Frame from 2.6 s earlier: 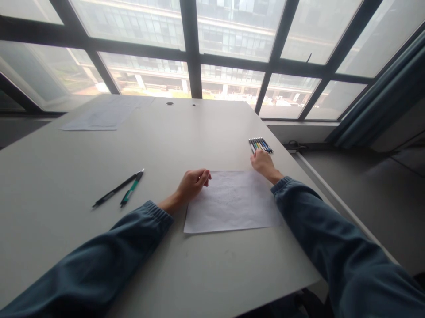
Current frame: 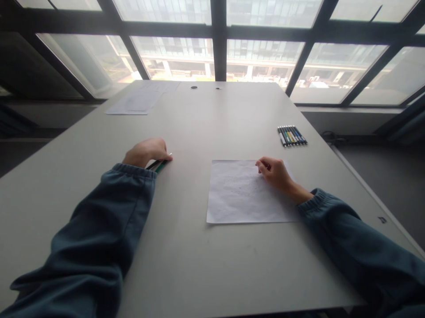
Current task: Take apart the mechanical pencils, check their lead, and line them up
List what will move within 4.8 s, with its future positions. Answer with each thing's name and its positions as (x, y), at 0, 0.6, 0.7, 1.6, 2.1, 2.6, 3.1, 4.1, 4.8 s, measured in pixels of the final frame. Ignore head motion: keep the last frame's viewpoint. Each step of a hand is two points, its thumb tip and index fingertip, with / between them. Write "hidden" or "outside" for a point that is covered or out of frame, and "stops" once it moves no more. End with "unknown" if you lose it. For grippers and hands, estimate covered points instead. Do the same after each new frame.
green mechanical pencil with black grip: hidden (219, 161) (235, 160) (246, 155) stops
right hand: (258, 163)/(258, 170) (257, 162)/(256, 169) (259, 160)/(255, 165) (262, 155)/(262, 154) (263, 155)/(263, 153) (263, 155)/(263, 154) stops

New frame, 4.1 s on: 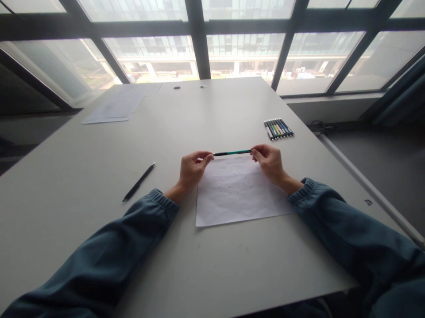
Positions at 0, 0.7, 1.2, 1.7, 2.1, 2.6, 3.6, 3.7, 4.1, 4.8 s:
left hand: (214, 155)/(213, 155) (213, 155)/(213, 156) (213, 155)/(213, 157) (213, 155)/(213, 159) (213, 155)/(213, 160) (213, 155)/(213, 161) stops
right hand: (251, 150)/(251, 151) (251, 150)/(251, 152) (251, 150)/(251, 153) (251, 150)/(251, 153) (251, 149)/(251, 154) (251, 149)/(251, 155) (251, 150)/(251, 157) (251, 150)/(251, 157) (251, 149)/(251, 158) (252, 149)/(254, 161)

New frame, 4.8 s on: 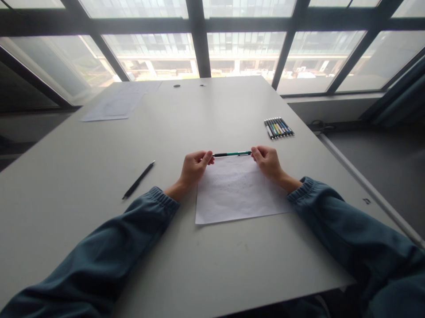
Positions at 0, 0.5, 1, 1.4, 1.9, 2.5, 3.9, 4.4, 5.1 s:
right hand: (251, 147)/(253, 160) (252, 147)/(254, 160) (252, 147)/(255, 160) (252, 146)/(256, 161) (252, 146)/(256, 162) (250, 148)/(249, 146) (248, 151)/(247, 155) (248, 151)/(246, 156) (246, 153)/(245, 159)

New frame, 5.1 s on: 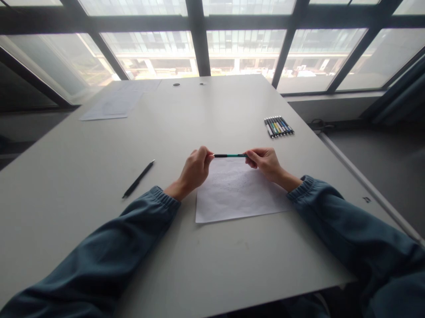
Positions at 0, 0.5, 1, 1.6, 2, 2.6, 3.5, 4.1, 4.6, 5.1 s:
left hand: (212, 155)/(210, 159) (211, 155)/(213, 159) (217, 157)/(215, 156) (217, 156)/(213, 161) (213, 155)/(216, 159) (218, 157)/(217, 156) (211, 154)/(215, 163) (219, 160)/(220, 150) (218, 158)/(220, 151) (217, 157)/(220, 156)
right hand: (247, 152)/(245, 158) (247, 151)/(244, 154) (251, 148)/(248, 152) stops

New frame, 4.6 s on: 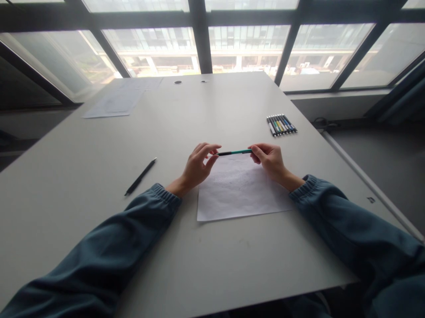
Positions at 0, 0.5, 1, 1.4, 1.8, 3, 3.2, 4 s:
green mechanical pencil with black grip: (235, 152) (237, 152) (243, 150) (254, 141) (238, 150) (234, 159) stops
thin inner lead tube: hidden hidden (221, 154) (215, 143) (233, 154) (232, 164) (232, 164) (235, 165)
small pencil tip cone: hidden hidden (217, 155) (205, 148) (220, 158) hidden hidden (214, 166)
left hand: (219, 156)/(221, 149) (218, 155)/(221, 155) (218, 155)/(219, 156) (209, 147)/(210, 149) (222, 159)/(221, 161) (225, 166)/(226, 167) (225, 167)/(225, 167) (223, 167)/(223, 164)
right hand: (252, 146)/(249, 150) (254, 145)/(251, 149) (260, 141)/(257, 146) (273, 134)/(268, 141) (252, 147)/(251, 148) (239, 165)/(239, 167) (240, 165)/(240, 168) (247, 164)/(246, 166)

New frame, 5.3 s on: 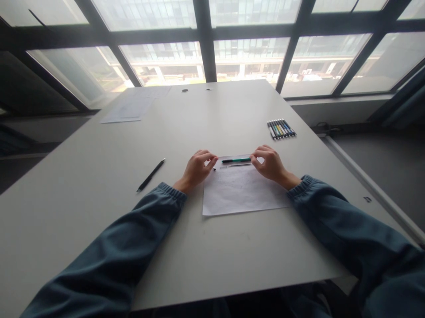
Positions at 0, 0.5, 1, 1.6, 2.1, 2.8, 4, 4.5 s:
small pencil tip cone: (214, 170) (214, 170) (214, 170) (214, 170) (214, 170) (214, 170) (220, 165) (223, 165)
left hand: (217, 159)/(218, 162) (223, 167)/(223, 167) (222, 166)/(223, 168) (224, 165)/(223, 167) (225, 166)/(226, 167) (227, 167)/(228, 167) (221, 165)/(221, 165) (223, 167)/(223, 166)
right hand: (253, 157)/(253, 163) (248, 162)/(247, 165) (249, 163)/(249, 168) (247, 163)/(247, 167) (244, 165)/(243, 168) stops

